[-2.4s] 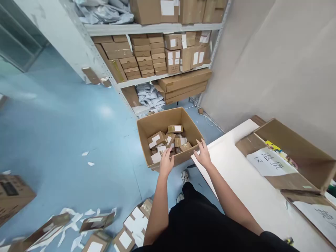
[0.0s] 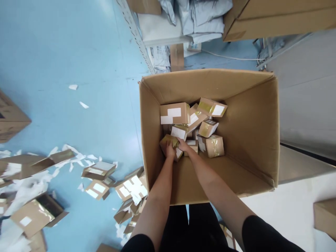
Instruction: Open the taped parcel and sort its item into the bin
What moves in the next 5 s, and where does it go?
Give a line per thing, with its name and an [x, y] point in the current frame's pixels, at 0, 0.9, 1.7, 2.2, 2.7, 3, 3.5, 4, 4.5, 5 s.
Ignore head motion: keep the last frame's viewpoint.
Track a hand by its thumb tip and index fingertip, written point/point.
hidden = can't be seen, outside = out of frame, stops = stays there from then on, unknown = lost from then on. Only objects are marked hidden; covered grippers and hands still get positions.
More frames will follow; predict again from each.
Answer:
small taped cardboard parcel: [171, 146] [262, 202] outside outside outside outside outside outside outside outside
left hand: [177, 148]/[173, 139] [253, 213]/[273, 202] outside unknown
right hand: [176, 145]/[174, 136] [269, 215]/[277, 200] outside outside outside outside outside outside outside outside

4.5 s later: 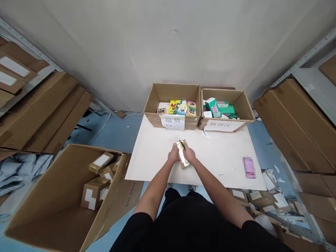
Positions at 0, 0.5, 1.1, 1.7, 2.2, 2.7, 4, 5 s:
black and yellow utility knife: [183, 146] [184, 149] [193, 168] [201, 147] [202, 162] [200, 160] [197, 150] [198, 159]
left hand: [183, 162]/[181, 149] [184, 162]/[182, 150] [180, 162]/[179, 146] [183, 164]/[177, 158] [185, 160]/[183, 156] [184, 161]/[183, 156] [178, 158]/[180, 153] [181, 158]/[180, 150]
right hand: [184, 150]/[183, 143] [184, 156]/[182, 147] [196, 174]/[192, 166] [192, 153]/[203, 147] [199, 157]/[202, 159] [196, 155]/[198, 161] [191, 151]/[195, 153] [196, 153]/[196, 159]

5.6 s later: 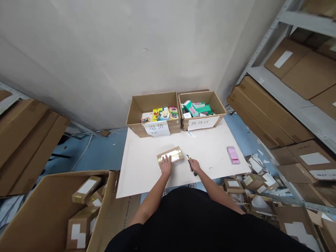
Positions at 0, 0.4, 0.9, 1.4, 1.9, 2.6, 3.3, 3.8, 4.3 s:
small taped cardboard parcel: [170, 157] [179, 158] [167, 157] [164, 155] [152, 158] [162, 160] [163, 160] [165, 156] [178, 158]
black and yellow utility knife: [192, 165] [191, 152] [181, 162] [173, 162] [162, 165] [157, 151] [172, 171] [183, 175] [197, 164]
left hand: [173, 161]/[171, 155] [179, 166]/[177, 159] [161, 165]/[158, 157] [163, 167]/[159, 160] [145, 162]/[144, 155] [164, 168]/[158, 154] [163, 168]/[159, 154] [167, 163]/[159, 155] [180, 159]/[177, 154]
right hand: [188, 157]/[189, 163] [185, 155]/[190, 154] [180, 155]/[180, 160] [171, 154]/[171, 159] [159, 159]/[159, 161] [156, 153]/[158, 151] [171, 173]/[171, 170] [182, 175]/[183, 175] [195, 158]/[195, 160]

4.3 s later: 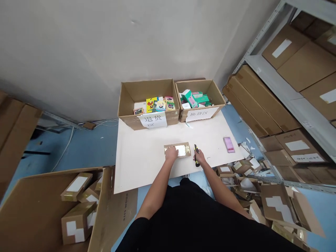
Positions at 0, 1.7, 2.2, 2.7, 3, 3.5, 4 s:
black and yellow utility knife: [196, 155] [188, 149] [186, 138] [192, 152] [195, 158] [197, 150] [203, 147]
left hand: [179, 152]/[176, 146] [171, 158]/[174, 146] [174, 161]/[173, 150] [178, 155]/[175, 147] [177, 155]/[175, 147] [178, 155]/[174, 148] [172, 152]/[165, 145]
right hand: [194, 150]/[195, 152] [181, 146]/[185, 148] [183, 141]/[187, 140] [187, 145]/[190, 150] [187, 152]/[191, 156] [197, 147]/[197, 146] [186, 158]/[182, 149]

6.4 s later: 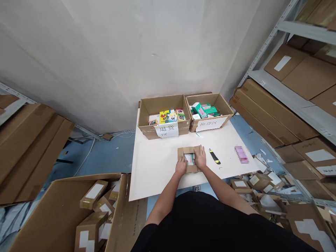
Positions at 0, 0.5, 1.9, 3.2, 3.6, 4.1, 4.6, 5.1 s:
small taped cardboard parcel: [190, 160] [189, 159] [173, 161] [163, 158] [154, 161] stops
green product box: [190, 160] [190, 160] [172, 161] [165, 153] [177, 150] [180, 155] stops
left hand: [186, 165]/[188, 163] [191, 171]/[189, 170] [174, 175]/[174, 174] [163, 171]/[165, 168] [154, 174]/[155, 173] [160, 169]/[159, 163] [179, 151]/[180, 148] [180, 159]/[179, 147]
right hand: [196, 159]/[194, 150] [192, 153]/[191, 141] [171, 157]/[169, 153] [168, 153]/[166, 143] [180, 151]/[180, 141] [183, 159]/[181, 157] [184, 160]/[180, 154] [182, 154]/[183, 149]

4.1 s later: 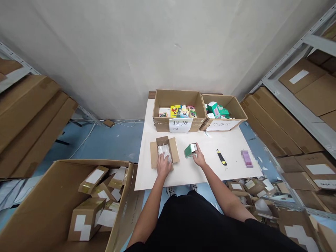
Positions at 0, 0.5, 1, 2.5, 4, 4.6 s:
pale green bottle: hidden hidden hidden [197, 139] [212, 131] [225, 130]
left hand: [170, 161]/[170, 155] [191, 147]/[192, 144] [190, 155]/[191, 143] [190, 153]/[189, 146] [221, 125]/[202, 108] [235, 124]/[214, 108]
right hand: [194, 155]/[191, 153] [195, 156]/[191, 150] [194, 149]/[194, 145] [198, 139]/[200, 133] [213, 139]/[218, 119] [226, 141]/[230, 120]

